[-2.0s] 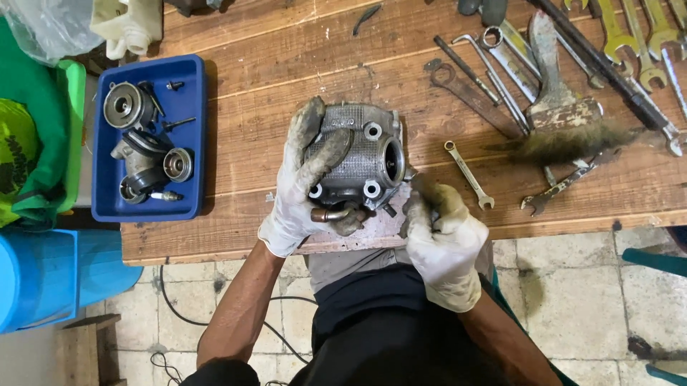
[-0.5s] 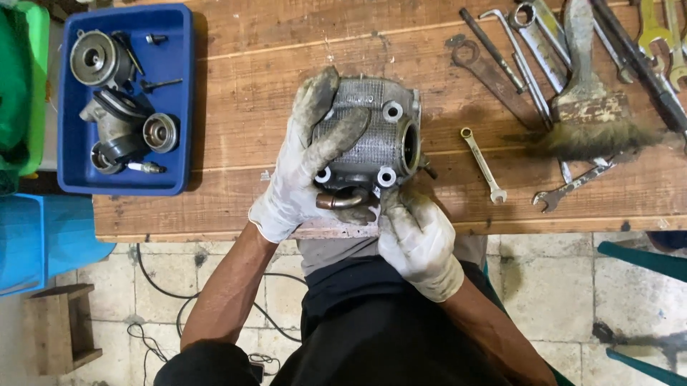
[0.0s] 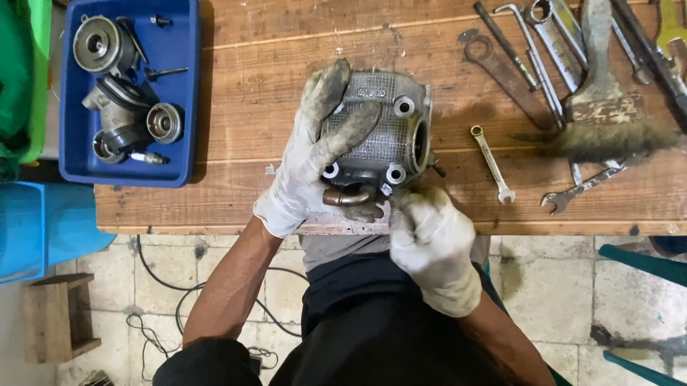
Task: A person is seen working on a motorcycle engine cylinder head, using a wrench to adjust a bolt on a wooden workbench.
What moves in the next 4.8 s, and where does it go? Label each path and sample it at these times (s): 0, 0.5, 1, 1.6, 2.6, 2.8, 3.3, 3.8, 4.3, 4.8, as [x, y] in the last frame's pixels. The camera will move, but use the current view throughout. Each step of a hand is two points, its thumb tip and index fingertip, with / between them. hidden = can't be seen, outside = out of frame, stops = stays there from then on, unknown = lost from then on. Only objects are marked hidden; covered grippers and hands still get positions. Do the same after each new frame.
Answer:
grey metal engine cylinder head: [378, 134] [392, 113] [399, 89] [374, 89] [380, 89] [381, 88] [381, 88] [381, 92] [381, 87] [377, 84]
small flat metal scraper blade: [386, 191] [460, 156] [433, 151] [407, 120] [410, 112] [412, 111] [405, 114] [405, 112] [408, 108] [407, 105]
left hand: [381, 201]/[366, 107] [380, 203]/[366, 75] [376, 186]/[371, 45] [377, 141]/[367, 23] [389, 122]/[363, 7] [391, 121]/[364, 6] [389, 120]/[366, 10] [389, 106]/[365, 12] [392, 101]/[368, 5] [386, 96]/[364, 4]
right hand: [413, 205]/[403, 207] [484, 184]/[482, 170] [432, 172]/[476, 129] [435, 145]/[431, 121] [435, 136]/[428, 111] [444, 127]/[430, 101] [438, 133]/[422, 105] [436, 135]/[428, 100] [441, 139]/[430, 98] [447, 129]/[430, 93]

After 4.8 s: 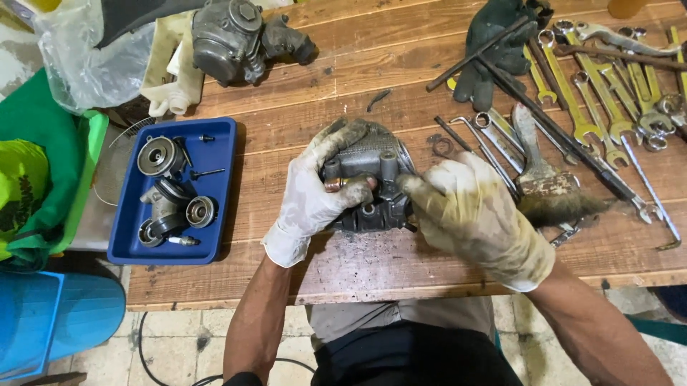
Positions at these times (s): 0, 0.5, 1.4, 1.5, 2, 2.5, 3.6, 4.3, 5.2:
small flat metal scraper blade: [392, 189] [396, 192] [384, 192] [388, 193] [392, 204] [394, 205] [401, 216] [394, 206] [388, 199]
left hand: [375, 184]/[356, 128] [379, 188]/[361, 131] [378, 194]/[359, 133] [379, 198]/[359, 134] [381, 202]/[361, 133] [379, 204]/[358, 136] [380, 224]/[358, 145] [375, 214]/[358, 144] [375, 196]/[361, 133]
right hand: [424, 205]/[407, 180] [426, 207]/[414, 185] [406, 217]/[406, 202] [409, 203]/[407, 203] [410, 208]/[405, 206] [410, 205]/[406, 207] [424, 219]/[415, 213] [409, 207]/[401, 195] [426, 191]/[397, 178]

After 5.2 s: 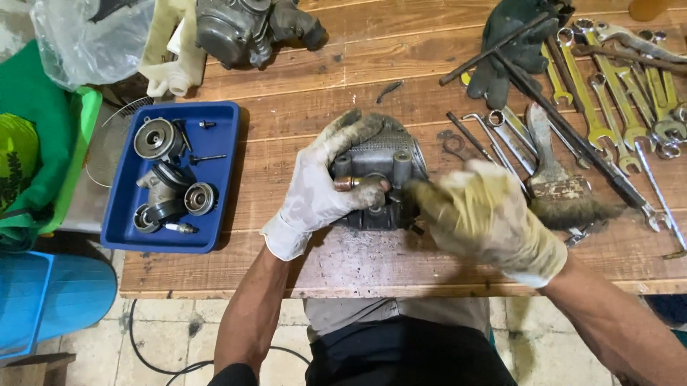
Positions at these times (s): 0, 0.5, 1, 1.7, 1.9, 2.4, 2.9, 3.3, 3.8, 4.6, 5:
grey metal engine cylinder head: [379, 172] [379, 172] [384, 181] [387, 200] [387, 207] stops
small flat metal scraper blade: [399, 194] [402, 196] [406, 219] [401, 247] [402, 252] [402, 251] [397, 248] [398, 246] [403, 252] stops
left hand: [385, 191]/[373, 124] [384, 190]/[372, 124] [387, 217]/[372, 139] [393, 262]/[375, 183] [396, 261]/[377, 190] [395, 262]/[376, 191] [392, 253]/[375, 192] [390, 252]/[375, 191] [394, 261]/[376, 191] [394, 260]/[376, 193] [392, 265]/[376, 191]
right hand: [438, 187]/[411, 173] [399, 223]/[405, 176] [420, 222]/[413, 220] [410, 280]/[420, 243] [423, 259]/[424, 250] [421, 265]/[424, 247] [401, 264]/[400, 245] [410, 261]/[409, 243] [415, 256]/[425, 256] [418, 261]/[418, 258] [420, 251]/[420, 258]

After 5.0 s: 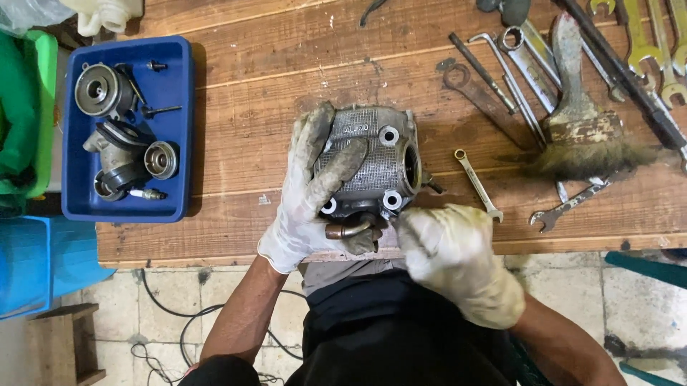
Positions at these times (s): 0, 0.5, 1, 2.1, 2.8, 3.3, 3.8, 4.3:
grey metal engine cylinder head: [370, 167] [366, 169] [366, 166] [367, 168] [366, 168] [368, 161] [371, 157] [367, 152]
small flat metal scraper blade: [389, 217] [382, 213] [377, 211] [378, 213] [376, 210] [391, 213] [391, 209] [377, 225]
left hand: [374, 237]/[353, 150] [370, 255]/[350, 150] [376, 249]/[350, 147] [374, 229]/[353, 149] [372, 227]/[350, 148] [365, 233]/[352, 137] [366, 231]/[354, 131] [360, 215]/[346, 113]
right hand: [410, 215]/[410, 222] [392, 222]/[402, 215] [401, 225]/[403, 218] [394, 221]/[397, 225] [389, 231]/[401, 219] [424, 225]/[417, 209] [423, 232]/[410, 200] [389, 222]/[384, 219]

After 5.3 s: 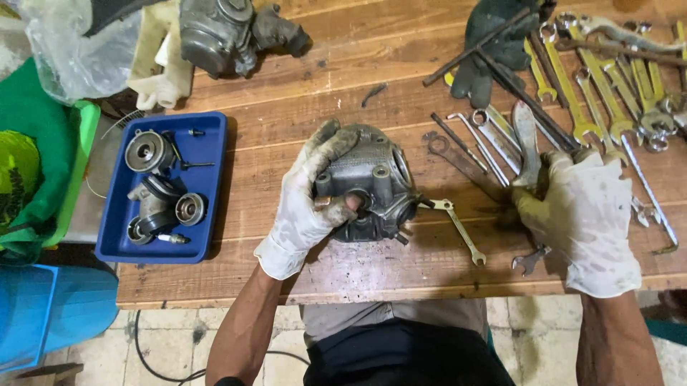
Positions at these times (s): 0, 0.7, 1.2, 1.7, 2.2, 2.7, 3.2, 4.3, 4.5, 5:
grey metal engine cylinder head: [365, 182] [357, 184] [361, 190] [357, 189] [359, 192] [361, 190] [364, 186] [362, 193] [359, 198] [361, 205]
worn wide paintbrush: [534, 172] [467, 169] [426, 211] [399, 207] [441, 229] [424, 276] [424, 273] [438, 261] [404, 232] [490, 191]
left hand: [356, 200]/[350, 136] [350, 205]/[345, 136] [354, 228]/[344, 143] [364, 245]/[340, 154] [367, 245]/[345, 158] [361, 247]/[346, 150] [361, 238]/[348, 151] [368, 249]/[346, 162] [369, 263]/[342, 166] [367, 274]/[344, 177]
right hand: [518, 193]/[559, 174] [461, 183]/[479, 161] [407, 235]/[400, 218] [392, 232]/[373, 224] [440, 245]/[431, 230] [427, 266]/[419, 256] [408, 285]/[405, 284] [417, 261]/[395, 259] [400, 243]/[394, 205] [484, 205]/[492, 197]

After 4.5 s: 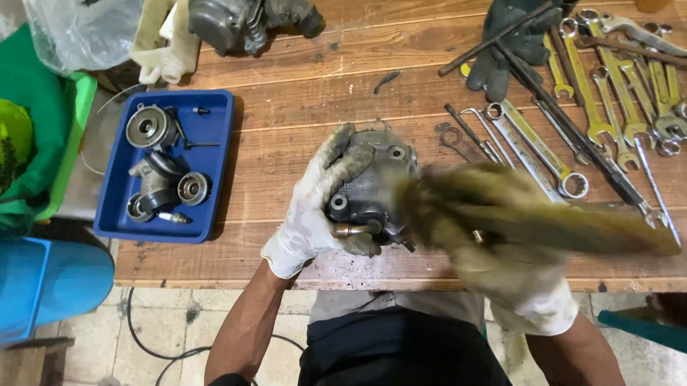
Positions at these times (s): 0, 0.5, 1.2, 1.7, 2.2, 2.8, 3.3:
grey metal engine cylinder head: [374, 187] [375, 193] [373, 183] [367, 165] [366, 171] stops
small flat metal scraper blade: [443, 196] [443, 196] [439, 192] [391, 152] hidden hidden hidden
worn wide paintbrush: [483, 212] [526, 184] [525, 198] stops
left hand: [379, 252]/[358, 152] [376, 264]/[360, 164] [360, 263]/[361, 145] [347, 213]/[365, 110] [356, 207]/[362, 109] [351, 217]/[362, 112] [355, 211]/[364, 120]
right hand: [423, 233]/[417, 193] [501, 201]/[508, 192] [449, 196]/[443, 185] [420, 144]/[398, 140] [383, 137]/[343, 136] [393, 135]/[362, 151] [388, 157]/[358, 153]

